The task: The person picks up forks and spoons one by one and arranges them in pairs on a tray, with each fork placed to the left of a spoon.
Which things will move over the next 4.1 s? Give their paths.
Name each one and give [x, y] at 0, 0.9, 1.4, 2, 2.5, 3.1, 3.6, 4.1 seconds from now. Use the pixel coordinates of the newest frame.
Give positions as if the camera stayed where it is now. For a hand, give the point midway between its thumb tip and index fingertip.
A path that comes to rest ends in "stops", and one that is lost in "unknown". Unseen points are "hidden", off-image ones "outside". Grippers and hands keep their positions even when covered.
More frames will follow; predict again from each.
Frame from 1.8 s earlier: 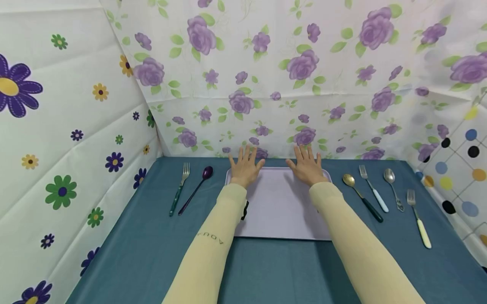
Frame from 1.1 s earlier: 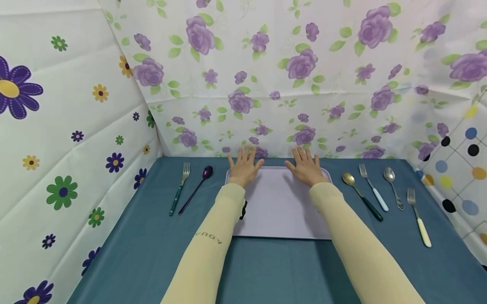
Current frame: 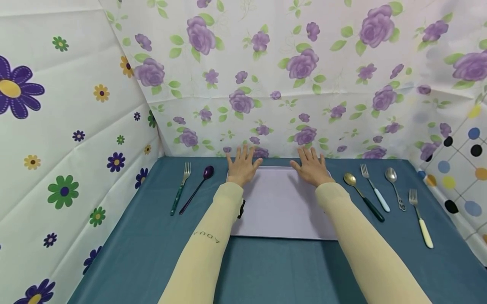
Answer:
right hand: [291, 154] [297, 153] [302, 152] [309, 152] [320, 150] [333, 152] [343, 153] [352, 155]

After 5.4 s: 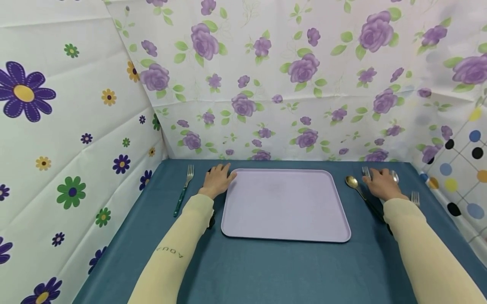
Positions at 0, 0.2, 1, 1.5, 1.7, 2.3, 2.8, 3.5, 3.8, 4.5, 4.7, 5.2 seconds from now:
fork with light blue handle: [375, 189] [375, 189] [375, 189] [375, 189] [375, 189] [375, 189] [365, 187] [362, 186] [362, 185] [363, 183] [362, 182] [353, 180]
left hand: [230, 168] [230, 169] [226, 173] [227, 178] [227, 179] stops
right hand: [362, 171] [363, 174] [364, 179] [366, 182] [367, 183] [367, 183] [367, 183] [366, 183] [367, 184] [366, 181] [365, 179] [356, 175]

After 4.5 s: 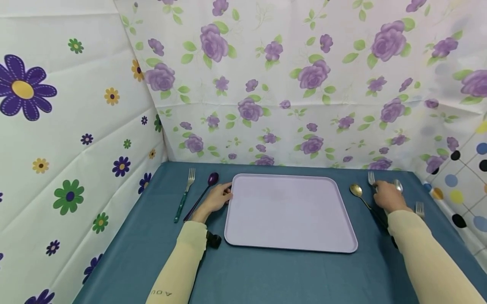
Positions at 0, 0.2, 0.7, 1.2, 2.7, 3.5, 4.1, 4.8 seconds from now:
fork with light blue handle: [380, 194] [379, 193] [372, 191] [360, 189] [332, 186] [317, 187] [306, 186] [301, 186]
right hand: [371, 189] [369, 187] [361, 182] [349, 179] [320, 175] [307, 176] [296, 177] [292, 178]

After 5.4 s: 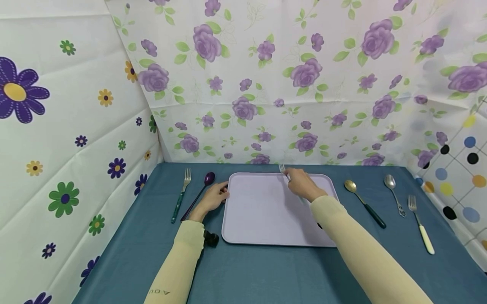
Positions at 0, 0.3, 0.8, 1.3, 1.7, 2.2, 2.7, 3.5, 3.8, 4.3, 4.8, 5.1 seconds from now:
fork with light blue handle: [293, 184] [292, 184] [288, 185] [283, 185] [280, 186] [276, 188] [270, 190] [264, 193] [264, 195] [260, 197] [258, 199] [256, 200]
right hand: [284, 176] [282, 176] [279, 177] [274, 179] [272, 181] [268, 182] [263, 184] [258, 188] [256, 189] [253, 191] [250, 193] [249, 197]

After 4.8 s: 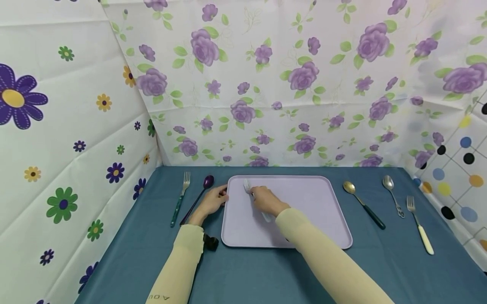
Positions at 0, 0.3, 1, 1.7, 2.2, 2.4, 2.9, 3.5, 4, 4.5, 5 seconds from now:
fork with light blue handle: [257, 201] [255, 203] [249, 206] [242, 209] stops
right hand: [249, 195] [249, 199] [245, 202] [239, 203] [239, 203] [238, 202] [243, 195] [262, 183] [280, 177] [299, 177] [316, 176]

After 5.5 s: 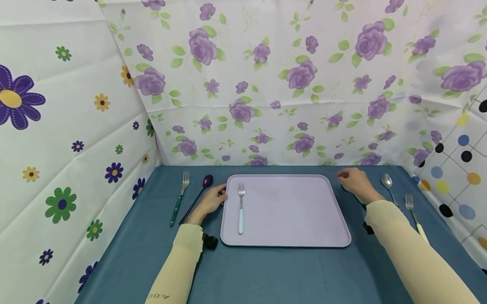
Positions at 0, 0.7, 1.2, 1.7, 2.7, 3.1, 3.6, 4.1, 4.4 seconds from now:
gold spoon with dark green handle: [362, 203] [362, 203] [362, 203] [362, 203] [363, 203] [364, 202] [360, 199] [353, 196] [346, 193]
right hand: [332, 176] [345, 184] [352, 192] [352, 195] [351, 195] [351, 193] [348, 188] [341, 186] [336, 184]

